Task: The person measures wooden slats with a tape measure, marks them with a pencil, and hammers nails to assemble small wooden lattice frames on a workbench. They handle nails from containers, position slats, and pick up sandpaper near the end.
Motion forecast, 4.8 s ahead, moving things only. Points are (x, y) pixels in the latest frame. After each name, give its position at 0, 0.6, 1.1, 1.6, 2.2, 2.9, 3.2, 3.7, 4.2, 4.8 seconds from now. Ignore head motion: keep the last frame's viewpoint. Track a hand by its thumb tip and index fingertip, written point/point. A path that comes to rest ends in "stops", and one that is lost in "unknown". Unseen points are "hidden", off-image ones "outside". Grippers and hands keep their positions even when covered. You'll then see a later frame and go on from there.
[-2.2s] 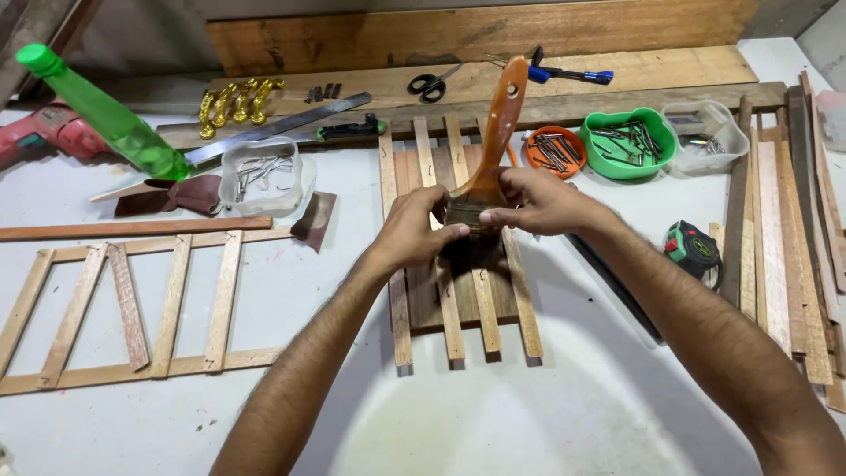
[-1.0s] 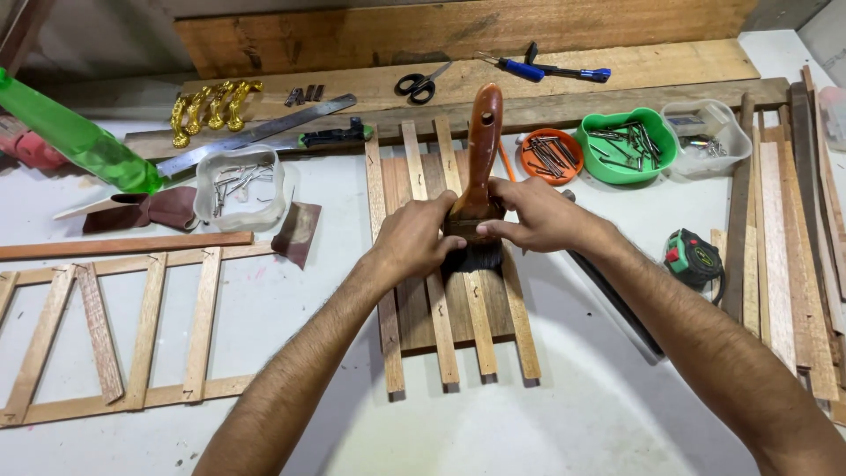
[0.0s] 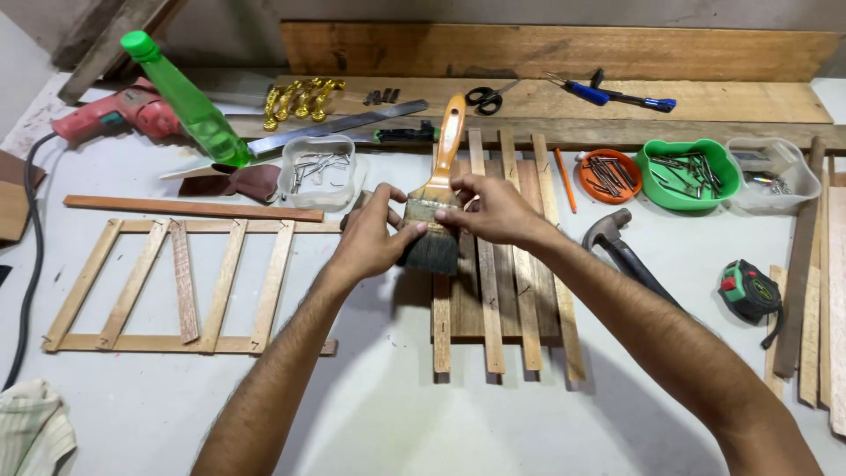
wide paintbrush with orange handle: (439, 189) (408, 241) (394, 210) stops
small black and blue pry bar: (629, 99) (629, 99) (629, 99) (629, 99) (629, 99) (629, 99) (628, 94) (673, 99) (696, 120) (482, 172)
left hand: (422, 227)/(401, 198) (402, 257)/(380, 242) (490, 234)/(469, 221) (591, 237)/(564, 219) (607, 161)/(587, 147) (604, 124)/(601, 92) (605, 129)/(597, 99) (634, 119)/(614, 95) (654, 99)/(657, 105) (410, 147)/(423, 126)
right hand: (440, 217)/(450, 194) (428, 251)/(432, 227) (523, 270)/(524, 240) (626, 278)/(622, 247) (715, 180)/(715, 162) (676, 112)/(688, 91) (663, 110)/(666, 101) (716, 120)/(722, 115) (766, 164)/(774, 145) (561, 231)/(562, 189)

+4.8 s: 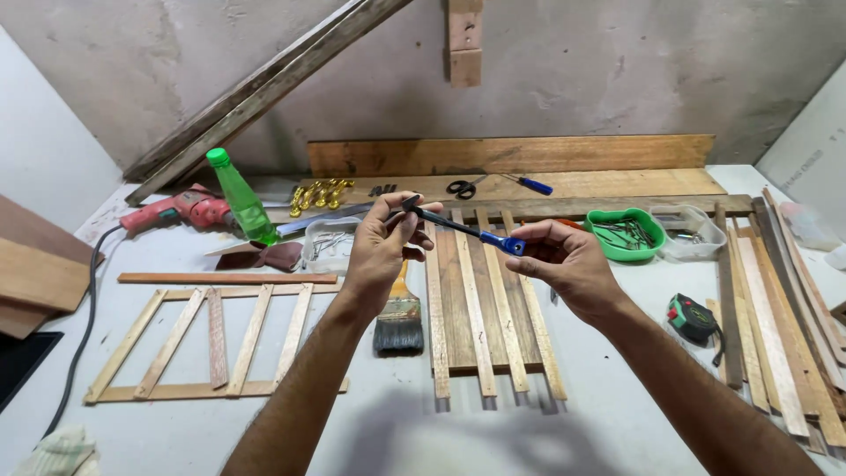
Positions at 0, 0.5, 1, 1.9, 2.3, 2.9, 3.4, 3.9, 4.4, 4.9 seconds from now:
small black and blue pry bar: (459, 227) (444, 210) (506, 208) (481, 250) (473, 265) (469, 267) (477, 272) (474, 270) stops
claw hammer with black handle: (614, 322) (614, 322) (614, 322) (606, 283) (574, 268) (558, 257) (559, 258) (558, 270) (554, 275) (559, 247)
left hand: (410, 211)/(418, 199) (462, 219)/(474, 211) (508, 221)/(517, 224) (478, 256)/(479, 250) (469, 271)/(472, 265) (467, 273)/(469, 267) (471, 278)/(475, 273) (468, 274)/(472, 271) stops
right hand: (515, 262)/(514, 236) (490, 262)/(491, 246) (583, 290)/(583, 286) (588, 283)/(589, 275) (553, 263)/(561, 266) (541, 251)/(550, 262) (542, 249)/(551, 262) (537, 262)/(550, 274) (532, 267)/(544, 279) (539, 241)/(552, 258)

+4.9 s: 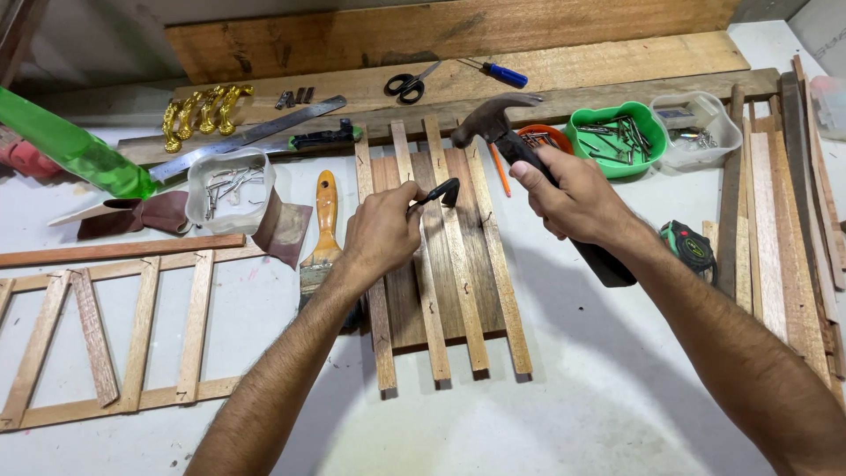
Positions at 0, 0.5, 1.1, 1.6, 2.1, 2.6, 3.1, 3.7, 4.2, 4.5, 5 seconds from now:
small black and blue pry bar: (423, 201) (425, 199) (424, 198) (427, 199) (432, 180) (439, 181) stops
claw hammer with black handle: (545, 178) (537, 193) (540, 185) (529, 195) (544, 172) (528, 157) (535, 157) (539, 161) (537, 155) (538, 161) (540, 150)
left hand: (418, 212)/(422, 203) (417, 212)/(420, 205) (417, 210)/(420, 202) (416, 213)/(421, 205) (423, 189)/(423, 182) (419, 189)/(424, 192) stops
right hand: (515, 168)/(532, 189) (511, 182)/(529, 200) (512, 172)/(531, 193) (505, 184)/(525, 203) (515, 164)/(509, 137) (491, 155)/(478, 127) (505, 147)/(485, 122) (508, 152)/(488, 126) (506, 145)/(490, 116) (503, 157)/(484, 132) (512, 138)/(498, 110)

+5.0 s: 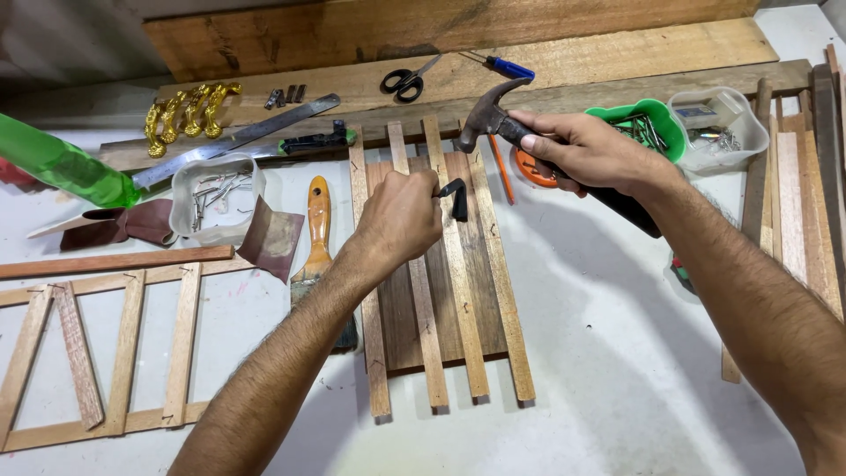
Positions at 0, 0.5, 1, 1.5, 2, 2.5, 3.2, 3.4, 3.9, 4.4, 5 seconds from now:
small black and blue pry bar: (444, 190) (445, 193) (442, 188) (451, 185) (572, 191) (547, 211) (514, 209) (517, 210) (477, 182) (489, 188) (486, 168)
claw hammer with black handle: (558, 159) (554, 170) (553, 169) (587, 179) (719, 287) (695, 297) (690, 289) stops
left hand: (422, 201)/(426, 199) (425, 203)/(428, 205) (424, 199)/(425, 199) (433, 197)/(433, 192) (549, 196)/(553, 194) (517, 212)/(547, 207) (501, 253)/(490, 241) (492, 255)/(481, 251) (459, 291)/(432, 218) (464, 282)/(438, 209) (466, 297)/(435, 219)
right hand: (526, 143)/(510, 110) (518, 158)/(495, 129) (513, 159)/(495, 134) (550, 161)/(547, 169) (665, 269)/(669, 242) (644, 282)/(654, 254) (532, 192)/(507, 200) (517, 195)/(500, 202) (478, 188)/(467, 168) (494, 199)/(485, 179) (489, 179)/(481, 157)

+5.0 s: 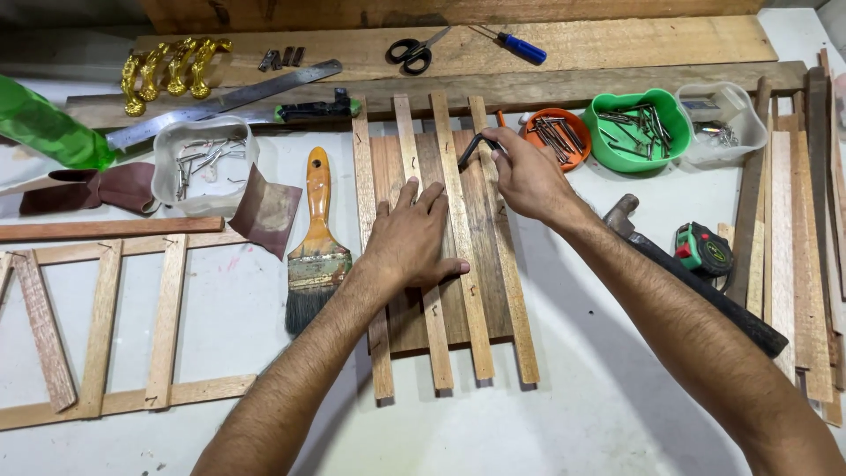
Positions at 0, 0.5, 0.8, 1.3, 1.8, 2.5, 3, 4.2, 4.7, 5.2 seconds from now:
small black and blue pry bar: (492, 144) (498, 185) (483, 136) (499, 187) (491, 142) (481, 126) (500, 199) (542, 120) (523, 116) (523, 116)
left hand: (466, 274)/(437, 194) (465, 263)/(436, 186) (461, 276)/(435, 202) (462, 253)/(438, 182) (464, 269)/(437, 198) (463, 269)/(435, 207) (465, 258)/(439, 195) (520, 145)/(511, 137) (519, 170)/(502, 149) (567, 228)/(554, 205)
right hand: (495, 156)/(487, 133) (508, 202)/(494, 174) (491, 153)/(482, 129) (508, 203)/(495, 180) (498, 155)/(487, 135) (497, 143)/(482, 117) (509, 209)/(494, 188) (551, 131)/(528, 120) (562, 123)/(548, 108) (623, 257)/(633, 221)

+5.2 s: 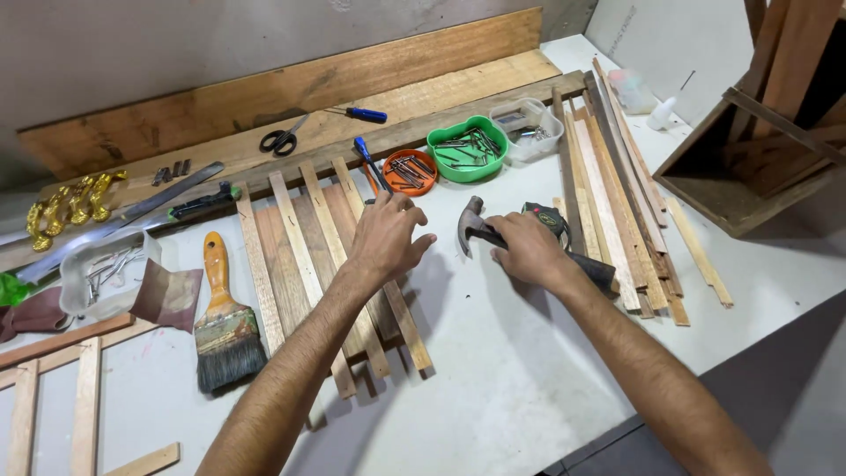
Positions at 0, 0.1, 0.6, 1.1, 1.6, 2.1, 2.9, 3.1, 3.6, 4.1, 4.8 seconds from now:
claw hammer with black handle: (535, 250) (537, 251) (437, 229) (415, 240) (427, 235) (461, 256) (473, 261) stops
green and black tape measure: (546, 222) (546, 222) (546, 222) (546, 222) (546, 222) (546, 222) (528, 214) (456, 206) (346, 249) (452, 219) (443, 229)
left hand: (433, 242)/(420, 227) (422, 248)/(411, 228) (397, 280)/(367, 225) (399, 280)/(366, 227) (401, 280)/(370, 230) (397, 278)/(374, 225) (429, 209)/(427, 200) (397, 202)/(398, 195) (322, 251)/(317, 252) (356, 270)/(350, 271) (366, 266)/(358, 263)
right hand: (492, 252)/(490, 222) (503, 250)/(499, 222) (426, 231)/(424, 213) (404, 241)/(402, 228) (414, 235)/(414, 222) (447, 244)/(448, 225) (510, 225)/(512, 196) (454, 204)/(445, 180) (321, 260)/(323, 230) (439, 233)/(432, 225) (432, 240)/(424, 232)

